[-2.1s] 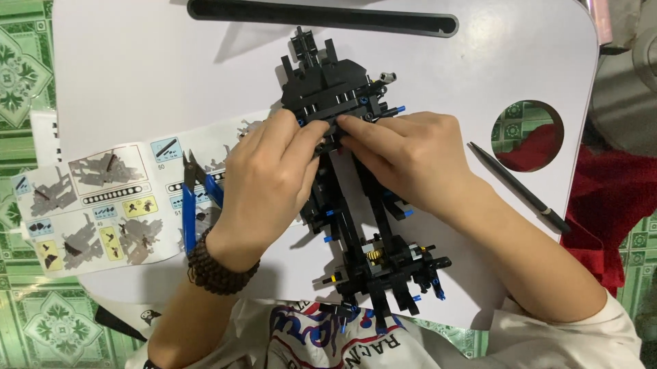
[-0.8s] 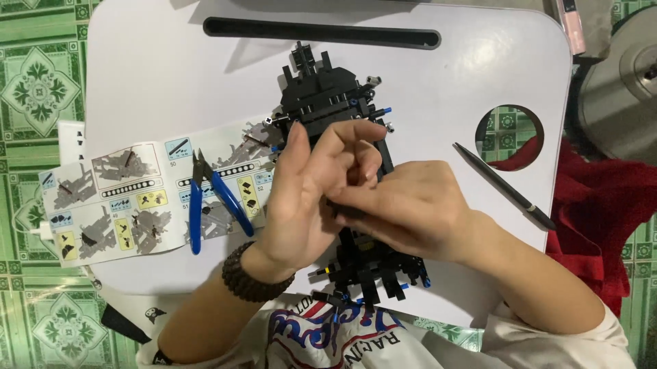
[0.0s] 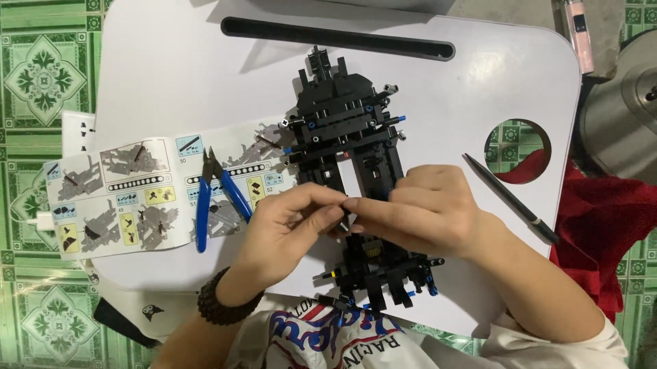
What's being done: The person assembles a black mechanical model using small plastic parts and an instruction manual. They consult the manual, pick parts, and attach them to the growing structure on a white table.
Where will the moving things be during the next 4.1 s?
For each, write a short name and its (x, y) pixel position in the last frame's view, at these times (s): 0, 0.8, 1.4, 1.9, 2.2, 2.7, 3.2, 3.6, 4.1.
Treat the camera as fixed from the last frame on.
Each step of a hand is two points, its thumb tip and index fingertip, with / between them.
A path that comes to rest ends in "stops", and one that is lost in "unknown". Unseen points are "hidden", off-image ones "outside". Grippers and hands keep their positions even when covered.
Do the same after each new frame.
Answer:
small black plastic beam piece: (346, 217) (340, 277) (327, 290) (332, 277) (341, 262) (351, 252) (350, 274) (422, 128) (386, 125)
left hand: (338, 212)/(350, 204) (319, 255)/(323, 272) (314, 295)/(315, 291) (323, 289)/(327, 279) (330, 273)/(336, 276) (323, 261)/(342, 262) (331, 283)/(332, 282) (316, 186)/(317, 177) (323, 154)/(321, 156)
right hand: (353, 222)/(352, 199) (334, 285)/(348, 259) (331, 309)/(353, 263) (337, 287)/(345, 263) (352, 280)/(349, 277) (358, 278)/(372, 268) (364, 287)/(365, 281) (414, 148)/(413, 161) (381, 144)/(388, 141)

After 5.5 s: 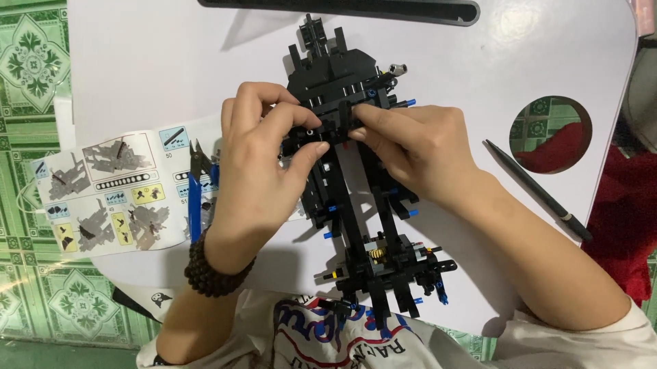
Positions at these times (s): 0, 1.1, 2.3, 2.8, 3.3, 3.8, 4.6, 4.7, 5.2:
small black plastic beam piece: (345, 118) (345, 121) (359, 125) (357, 124) (358, 119) (356, 142) (363, 133) stops
left hand: (323, 141)/(314, 127) (321, 132)/(315, 125) (262, 116)/(279, 104) (281, 145)/(264, 108) (295, 145)/(294, 127) (351, 165)/(345, 142) (346, 138)/(342, 133) (345, 139)/(340, 135) (351, 138)/(344, 124)
right hand: (360, 126)/(360, 114) (361, 127)/(362, 114) (365, 128)/(365, 110) (365, 129)/(365, 112) (368, 125)/(369, 112) (369, 139)/(366, 131) (388, 127)/(381, 115) (389, 126)/(378, 113) (390, 124)/(383, 118)

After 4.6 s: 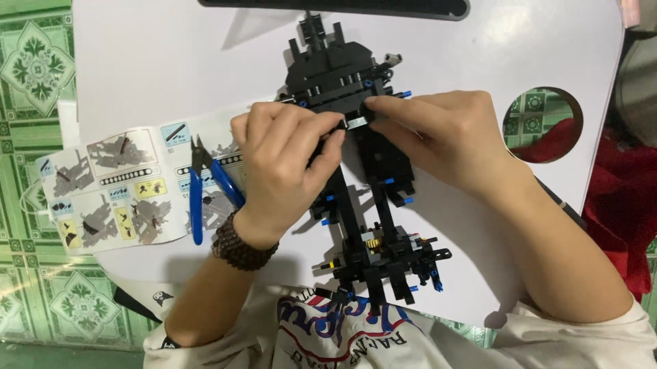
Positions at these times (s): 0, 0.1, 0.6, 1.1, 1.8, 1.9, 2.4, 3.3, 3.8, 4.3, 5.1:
black model car chassis: (354, 162) (354, 162) (350, 165) (351, 168) (344, 167) (344, 166) (363, 162) (367, 167) (388, 164) stops
blue-handled cutters: (206, 174) (206, 174) (206, 174) (206, 174) (206, 174) (206, 174) (206, 174) (190, 15) (177, 24) stops
instruction manual booklet: (164, 184) (164, 184) (164, 184) (164, 184) (164, 184) (164, 184) (164, 184) (164, 184) (164, 183) (141, 196) (104, 213)
left hand: (340, 125)/(336, 121) (339, 126)/(334, 123) (345, 127)/(338, 113) (334, 129)/(323, 126) (305, 126)/(307, 132) (304, 126)/(306, 132) (314, 128)/(291, 116) (193, 55)/outside (290, 176)/(246, 132) outside outside
right hand: (381, 117)/(374, 104) (382, 116)/(371, 102) (383, 114)/(376, 107) (381, 115)/(376, 98) (387, 108)/(381, 96) (391, 104)/(381, 98) (375, 111)/(370, 99) (381, 114)/(374, 100) (413, 121)/(417, 103) (413, 117)/(410, 95) (417, 124)/(418, 102)

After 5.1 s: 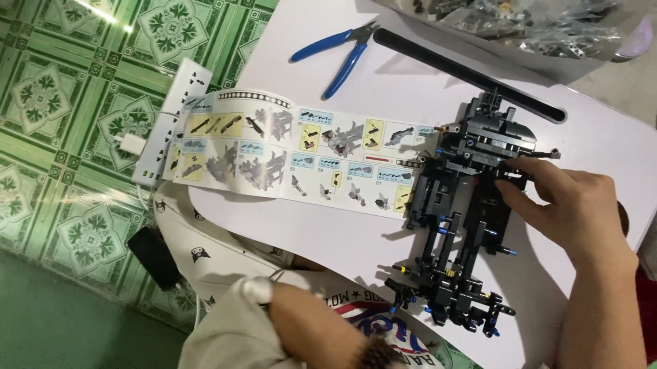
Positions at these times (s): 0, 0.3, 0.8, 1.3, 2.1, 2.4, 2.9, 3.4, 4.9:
black model car chassis: (470, 207) (466, 207) (469, 204) (466, 205) (461, 202) (470, 204) (465, 205) (471, 206) (483, 212)
instruction manual booklet: (288, 152) (288, 152) (293, 146) (285, 150) (309, 159) (314, 161) (284, 160) (307, 160) (275, 161)
left hand: outside/(448, 358) (395, 249)/(411, 228) (405, 202)/(367, 129) (331, 211)/(289, 147) (358, 226)/(317, 159) (251, 168)/(200, 139) (365, 222)/(368, 194) (394, 237)/(394, 191) (396, 241)/(397, 197)
right hand: (506, 182)/(515, 166) (506, 181)/(513, 162) (509, 184)/(517, 162) (504, 186)/(510, 166) (495, 182)/(499, 162) (505, 183)/(512, 165) (493, 184)/(500, 159) (495, 184)/(500, 160) (510, 200)/(526, 181)

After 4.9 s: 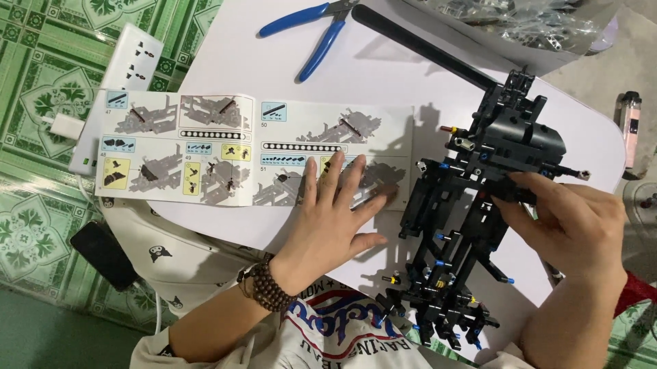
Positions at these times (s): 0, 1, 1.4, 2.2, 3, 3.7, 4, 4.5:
black model car chassis: (475, 210) (448, 208) (444, 195) (446, 197) (445, 199) (445, 198) (445, 196) (446, 204)
left hand: (388, 241)/(388, 194) (381, 230)/(388, 188) (376, 216)/(384, 182) (374, 210)/(384, 181) (375, 206)/(385, 181) (375, 206)/(384, 181) (374, 207)/(383, 182) (370, 209)/(378, 184)
right hand: (502, 199)/(521, 180) (469, 186)/(478, 164) (468, 186)/(476, 163) (469, 191)/(478, 169) (467, 195)/(476, 170) (467, 196)/(476, 170) (468, 193)/(478, 170) (472, 191)/(480, 170)

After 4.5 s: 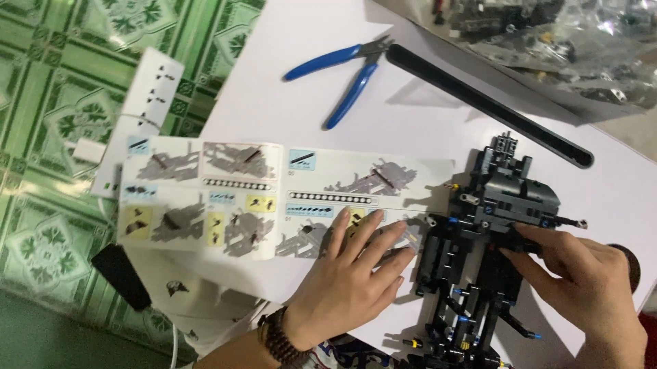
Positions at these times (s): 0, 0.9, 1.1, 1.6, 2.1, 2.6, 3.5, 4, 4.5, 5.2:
black model car chassis: (483, 264) (489, 246) (493, 245) (489, 247) (489, 248) (485, 248) (476, 249) (484, 251) (487, 258) (480, 268)
left hand: (402, 279)/(412, 252) (389, 287)/(396, 258) (389, 287)/(396, 259) (389, 286)/(397, 256) (390, 287)/(397, 257) (390, 288)/(397, 256) (410, 315)/(425, 284) unknown
right hand: (513, 253)/(524, 233) (520, 239)/(530, 217) (523, 240)/(532, 214) (519, 242)/(530, 215) (520, 242)/(530, 220) (515, 243)/(528, 219) (509, 244)/(515, 220) (515, 242)/(522, 218) (519, 242)/(526, 218) (518, 250)/(528, 226)

